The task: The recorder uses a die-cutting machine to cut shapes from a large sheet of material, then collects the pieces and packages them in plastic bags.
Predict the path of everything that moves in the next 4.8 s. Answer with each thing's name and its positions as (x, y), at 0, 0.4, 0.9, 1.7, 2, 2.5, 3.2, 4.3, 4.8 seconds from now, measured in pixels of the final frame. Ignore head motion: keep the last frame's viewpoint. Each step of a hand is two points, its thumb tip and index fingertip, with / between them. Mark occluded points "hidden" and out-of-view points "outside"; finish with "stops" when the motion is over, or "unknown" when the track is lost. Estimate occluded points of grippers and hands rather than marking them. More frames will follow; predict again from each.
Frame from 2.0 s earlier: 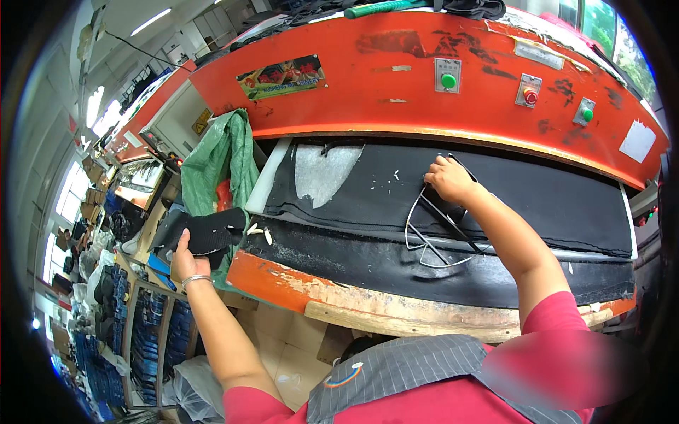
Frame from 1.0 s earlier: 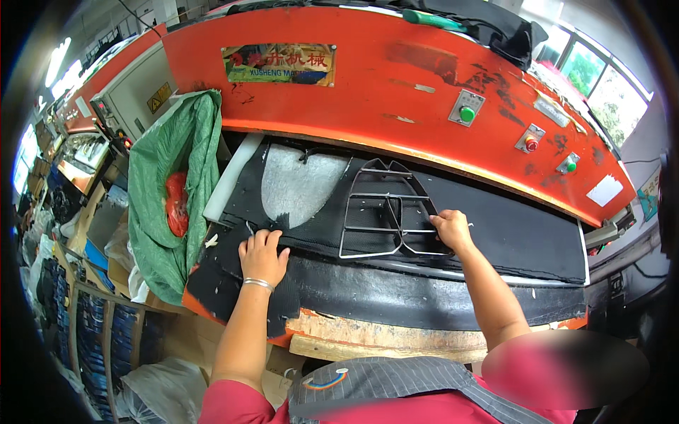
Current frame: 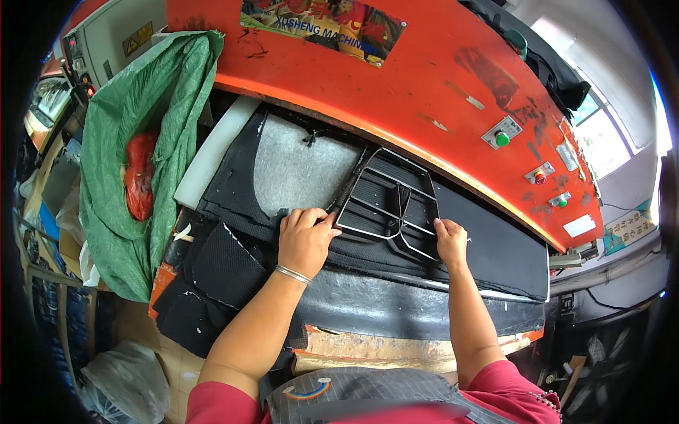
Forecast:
metal cutting die: (393, 204) (391, 208) (393, 209) (387, 219) (430, 235) hidden hidden (391, 283) (382, 275)
large black fabric sheet: (408, 223) (408, 223) (397, 234) (414, 248) (415, 280) stops
sliding press table with wooden edge: (377, 318) (377, 318) (368, 312) (406, 317) (487, 295) (487, 295) (458, 299) (401, 394) (401, 394)
left hand: (337, 234)/(334, 218) (334, 238)/(330, 223) (328, 227)/(319, 222) (315, 226)/(309, 217) (419, 221)/(414, 211) (493, 232)/(479, 241) (430, 323)/(420, 331) (339, 323)/(336, 318) (341, 285)/(334, 279)
right hand: (437, 219)/(438, 229) (433, 243)/(439, 224) (417, 263)/(434, 224) (416, 262)/(430, 226) (535, 232)/(539, 222) (568, 225)/(572, 221) (440, 344)/(442, 327) (364, 311)/(372, 291) (373, 291)/(382, 286)

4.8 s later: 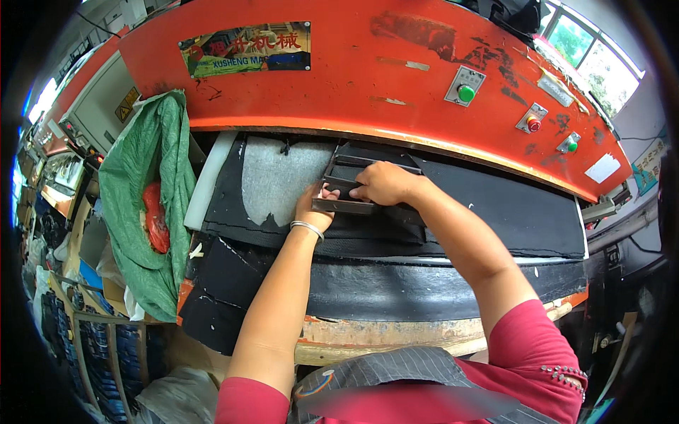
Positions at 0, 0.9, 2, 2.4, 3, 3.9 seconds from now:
metal cutting die: (371, 185) (495, 219) (487, 225) (488, 226) (488, 236) (489, 232)
stack of black cut fabric pieces: (221, 295) (221, 295) (221, 295) (221, 295) (221, 295) (244, 306)
stack of black cut fabric pieces: hidden (378, 191) (109, 309) (181, 346) (248, 297) hidden
left hand: (337, 196)/(333, 192) (351, 186)/(340, 170) (87, 306)/(77, 281) (108, 348)/(116, 333) (240, 260)/(274, 233) (232, 296)/(250, 271)
right hand: (355, 195)/(368, 193) (495, 200)/(495, 210) (486, 204)/(489, 209) (485, 203)/(487, 207) (486, 207)/(488, 211) (489, 204)/(491, 206)

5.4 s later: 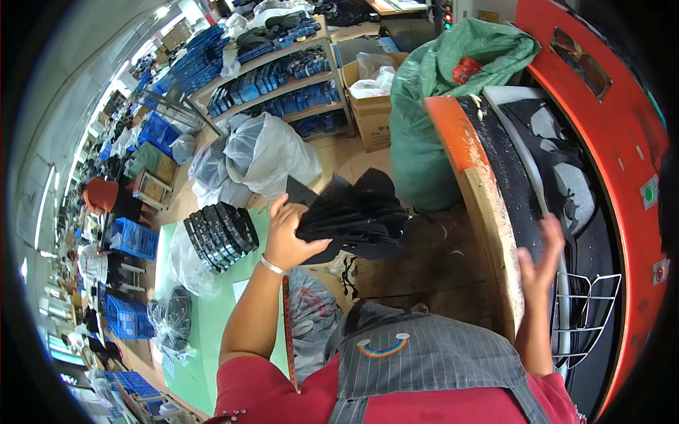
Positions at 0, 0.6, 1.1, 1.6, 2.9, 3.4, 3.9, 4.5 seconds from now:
stack of black cut fabric pieces: (350, 217) (274, 258) (265, 256) (282, 244) (269, 273) (264, 272) (300, 278) (307, 281)
left hand: (328, 240)/(309, 214) (259, 294)/(238, 273) (253, 293)/(237, 277) (267, 284)/(255, 271) (268, 308)/(251, 295) (272, 304)/(249, 291) (289, 321)/(270, 299) (283, 301)/(276, 297)
right hand: (517, 255)/(545, 227) (297, 290)/(290, 263) (298, 286)/(294, 275) (327, 272)/(325, 270) (318, 290)/(288, 281) (303, 290)/(300, 290) (302, 267)/(282, 205) (312, 232)/(312, 254)

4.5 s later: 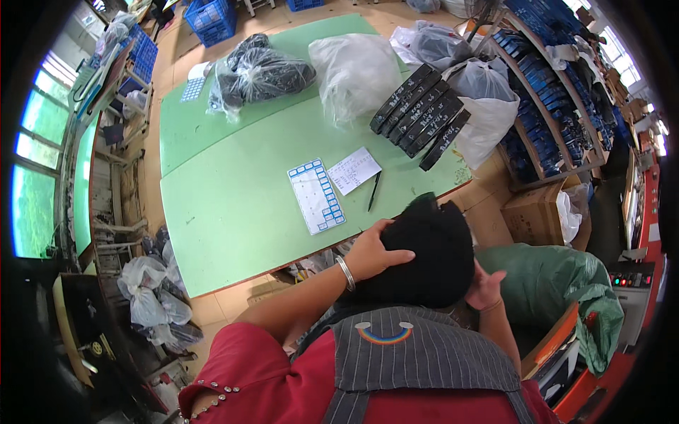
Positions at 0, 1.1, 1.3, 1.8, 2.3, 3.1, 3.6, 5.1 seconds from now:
stack of black cut fabric pieces: (424, 254) (347, 220) (323, 223) (283, 261) (253, 274) (335, 230) (455, 205) (537, 144)
white plastic bag: (569, 217) (569, 217) (569, 217) (569, 217) (569, 217) (569, 217) (569, 217) (555, 219)
left hand: (411, 258)/(394, 227) (354, 240)/(319, 230) (361, 247)/(317, 230) (277, 266)/(277, 262) (258, 280)/(232, 260) (341, 253)/(317, 208) (451, 227)/(446, 186) (534, 157)/(541, 148)
right hand: (501, 267)/(458, 252) (371, 247)/(380, 209) (352, 264)/(354, 217) (316, 316)/(297, 297) (348, 293)/(347, 283) (406, 319)/(405, 315) (458, 288)/(455, 288) (554, 244)/(554, 247)

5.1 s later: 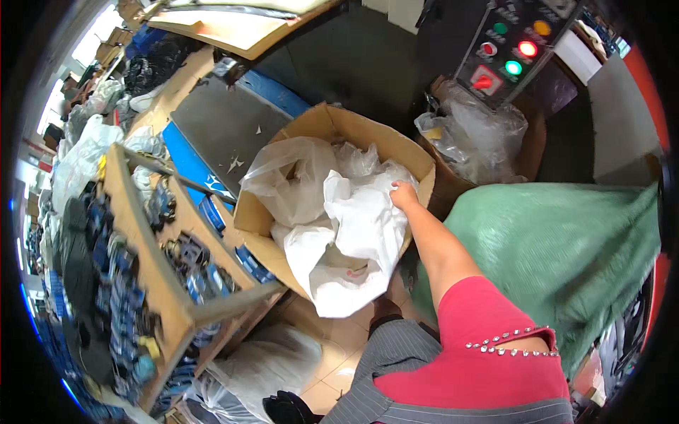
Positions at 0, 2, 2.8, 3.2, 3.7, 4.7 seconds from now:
stack of black cut fabric pieces: (289, 408) outside outside outside outside (523, 402)
clear plastic bag: hidden outside outside outside outside (528, 420)
white plastic bag: (355, 233) (340, 250) stops
left hand: (305, 391)/(275, 376) outside outside outside outside (539, 397)/(526, 402)
right hand: (388, 192)/(391, 185) outside outside outside outside outside

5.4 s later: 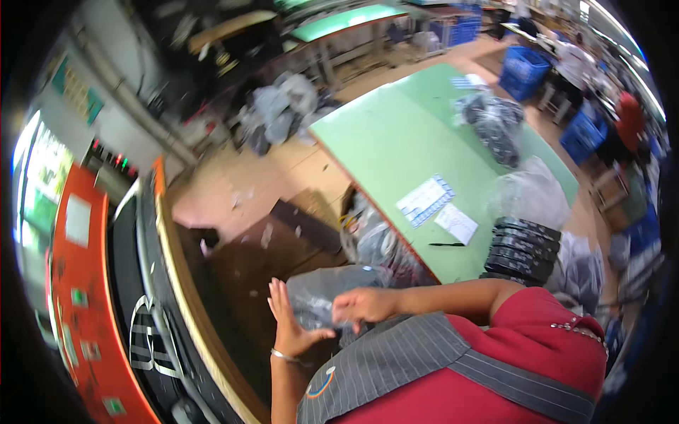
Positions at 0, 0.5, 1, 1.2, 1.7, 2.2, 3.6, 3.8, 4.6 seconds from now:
stack of black cut fabric pieces: (334, 295) (354, 237) (297, 107) (355, 130) (375, 204) (434, 205) (402, 225) (402, 235) (384, 198)
clear plastic bag: (334, 295) (343, 224) (296, 111) (355, 130) (376, 200) (434, 205) (402, 225) (402, 235) (384, 198)
left hand: (334, 333)/(281, 284) (352, 259)/(358, 253) (268, 115)/(269, 111) (310, 97)/(321, 101) (385, 140)/(387, 137) (413, 176)/(415, 169) (367, 215)/(374, 214) (366, 227)/(374, 226) (376, 196)/(378, 200)
right hand: (335, 315)/(338, 323) (330, 165)/(328, 180) (317, 139)/(316, 146) (352, 141)/(345, 143) (400, 148)/(404, 126) (399, 190)/(405, 177) (371, 203)/(375, 202) (375, 213)/(380, 214) (364, 199)/(370, 199)

